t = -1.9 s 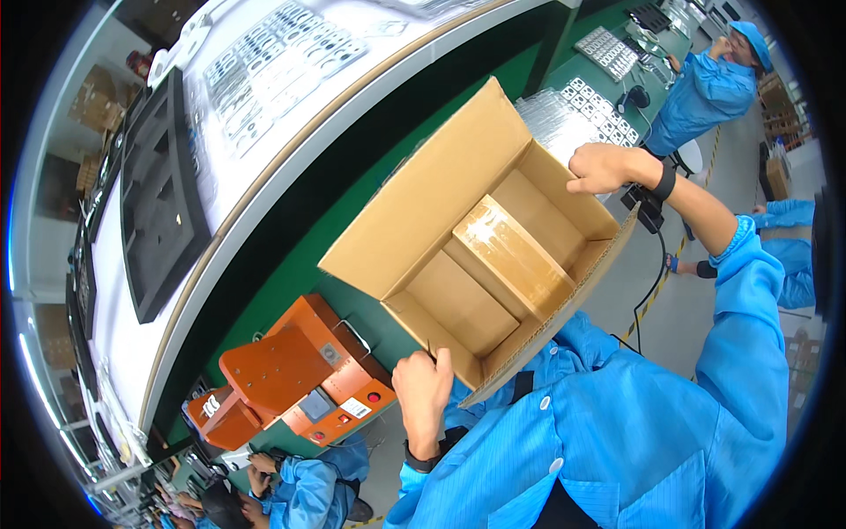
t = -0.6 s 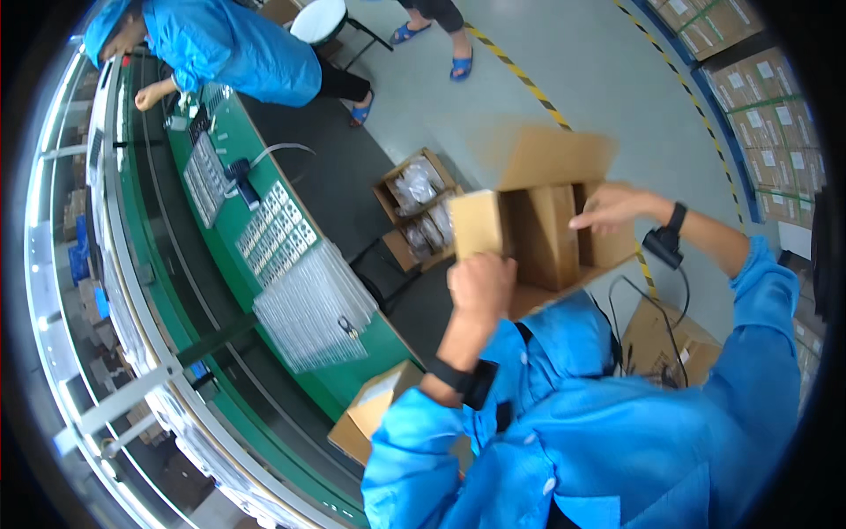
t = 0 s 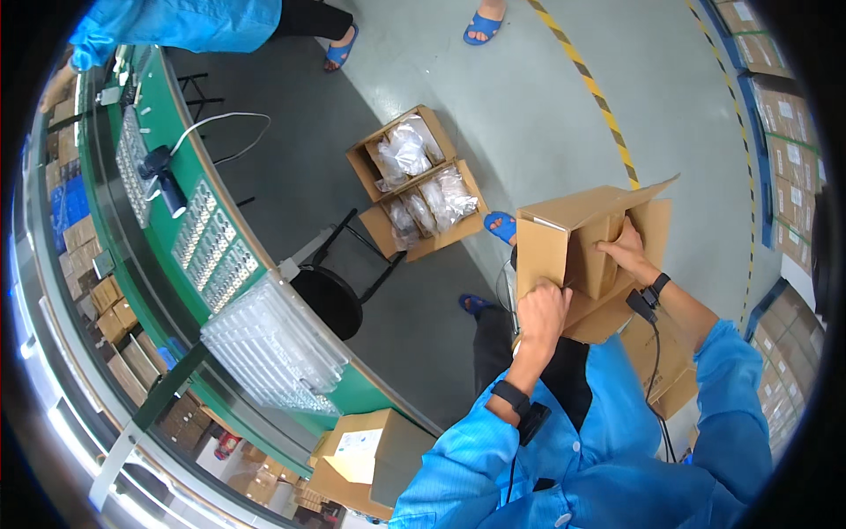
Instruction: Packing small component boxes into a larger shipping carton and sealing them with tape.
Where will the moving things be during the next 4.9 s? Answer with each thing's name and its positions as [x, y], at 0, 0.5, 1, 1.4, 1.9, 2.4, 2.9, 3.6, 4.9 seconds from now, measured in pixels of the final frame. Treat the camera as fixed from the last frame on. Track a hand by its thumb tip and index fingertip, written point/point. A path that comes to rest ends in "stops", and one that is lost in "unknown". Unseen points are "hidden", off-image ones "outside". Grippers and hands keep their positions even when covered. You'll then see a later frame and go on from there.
open cardboard carton: [588, 258] [555, 209] [534, 192] [547, 188] [540, 180] [546, 194] [547, 188] [585, 222] [585, 225]
small taped brown box: [598, 255] [573, 216] [557, 192] [568, 184] [556, 176] [556, 187] [543, 187] [571, 215] [574, 216]
left hand: [568, 287]/[546, 299] [525, 284]/[523, 291] [508, 328]/[509, 337] [515, 338]/[517, 346] [514, 331]/[517, 338] [477, 302]/[480, 308] [470, 321]/[473, 326] [480, 324]/[479, 327] [494, 326]/[490, 328]
right hand: [596, 245]/[611, 219] [566, 205]/[589, 188] [543, 187]/[567, 176] [556, 182]/[576, 165] [550, 178]/[567, 164] [546, 190]/[564, 176] [537, 197]/[543, 171] [565, 220]/[567, 189] [573, 221]/[577, 192]

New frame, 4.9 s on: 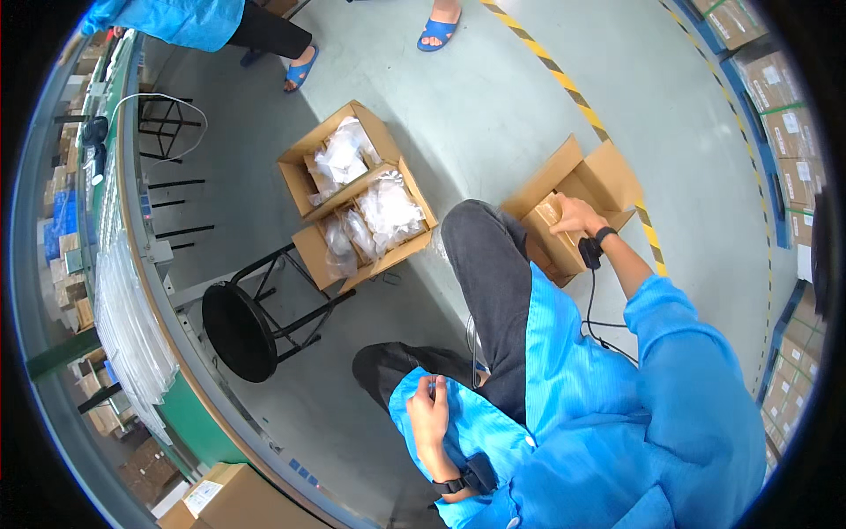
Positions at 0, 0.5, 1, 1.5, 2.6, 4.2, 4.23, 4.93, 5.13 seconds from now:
small taped brown box: [556, 231] [576, 205] outside outside outside outside stops
cardboard carton filled with small boxes: [238, 501] [238, 501] [238, 501] [238, 501] [238, 501] [506, 407] [503, 373] [429, 103] [454, 124]
black tweezers: hidden [443, 366] hidden hidden hidden [436, 459] [435, 456] [448, 467] [453, 467]
left hand: [442, 377]/[438, 381] [438, 376]/[441, 371] outside outside outside [418, 450]/[430, 446] [417, 451]/[428, 447] [425, 463]/[446, 461] [429, 460]/[451, 459]
right hand: [555, 235]/[558, 201] [587, 198]/[585, 135] [478, 521]/[383, 525] outside unknown

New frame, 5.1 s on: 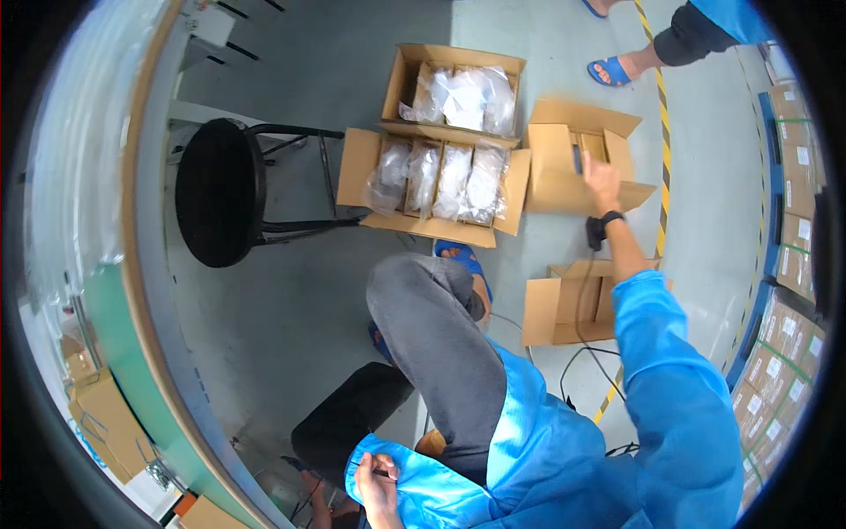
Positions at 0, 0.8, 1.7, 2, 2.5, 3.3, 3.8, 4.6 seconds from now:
open cardboard carton: [582, 307] [591, 300] [736, 233] [680, 70] [598, 104] [587, 120] [579, 148] [579, 148]
cardboard carton filled with small boxes: [582, 161] [570, 196] stops
black tweezers: [381, 472] hidden hidden hidden hidden hidden hidden outside
left hand: [358, 454]/[382, 463] [369, 446]/[377, 468] [378, 424]/[381, 440] [379, 428]/[384, 440] [386, 437]/[399, 444] [400, 421]/[402, 437] [380, 437]/[396, 435] outside
right hand: [585, 156]/[591, 172] [599, 246]/[597, 258] [726, 279]/[736, 269] [704, 128]/[704, 112] [631, 147]/[626, 141] [588, 150]/[588, 152] [567, 161]/[563, 135] outside

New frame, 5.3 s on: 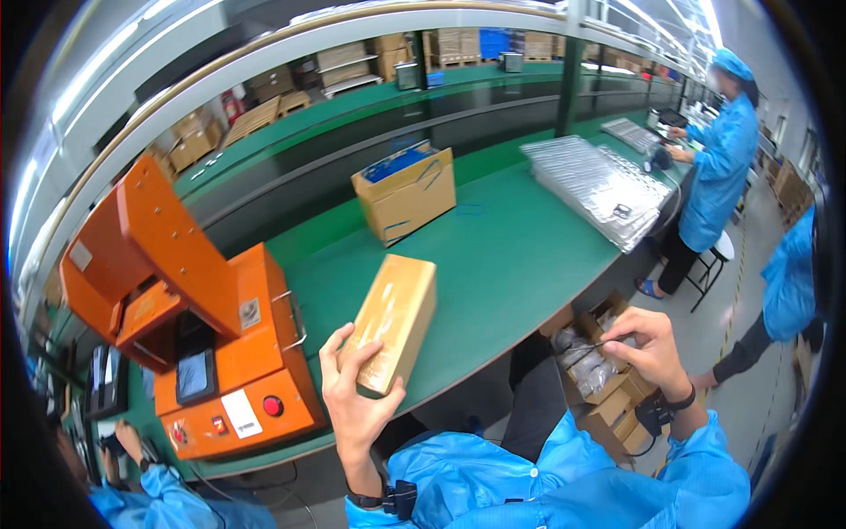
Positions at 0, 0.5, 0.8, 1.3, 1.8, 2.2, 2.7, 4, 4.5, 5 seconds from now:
small taped brown box: [390, 324] [445, 318] [446, 320] [445, 325] [451, 324] [451, 325] stops
black tweezers: [601, 344] [654, 332] [453, 298] [398, 332] [399, 331] [396, 330] [411, 330] [484, 298] [507, 289] [532, 283]
left hand: [396, 378]/[377, 344] [411, 368]/[417, 329] [430, 359]/[369, 296] [448, 360]/[389, 312] [451, 361]/[390, 312] [450, 360]/[389, 313] [446, 362]/[389, 315] [438, 369]/[382, 323] [430, 376]/[381, 332] [429, 373]/[385, 334]
right hand: [608, 350]/[608, 338] [645, 337]/[652, 327] [466, 301]/[454, 294] [409, 331]/[405, 324] [404, 333]/[404, 326] [400, 331]/[404, 324] [417, 328]/[425, 319] [495, 299]/[498, 294] [521, 288]/[524, 283] [541, 283]/[543, 279]

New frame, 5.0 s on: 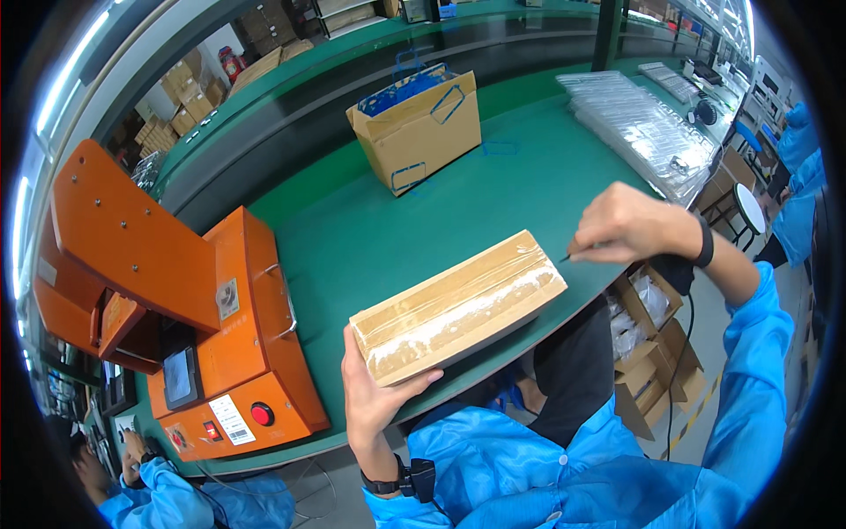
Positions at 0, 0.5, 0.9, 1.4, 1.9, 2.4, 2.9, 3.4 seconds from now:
small taped brown box: [457, 308] [479, 310] [455, 290] [483, 285] [420, 293] [428, 301] [454, 302] [454, 305]
black tweezers: [570, 257] [549, 227] [583, 221] stops
left hand: [439, 371]/[382, 324] [438, 359]/[410, 326] [444, 317]/[413, 307] [426, 315]/[411, 319] [413, 313]/[382, 333] [394, 322]/[382, 352] [435, 374]/[421, 362] [488, 329]/[476, 321]
right hand: [581, 258]/[584, 252] [549, 239]/[542, 221] [475, 309]/[483, 280] [431, 344]/[434, 315] [422, 314]/[443, 294] [428, 309]/[459, 299] [449, 364]/[463, 332] [502, 348]/[491, 326]

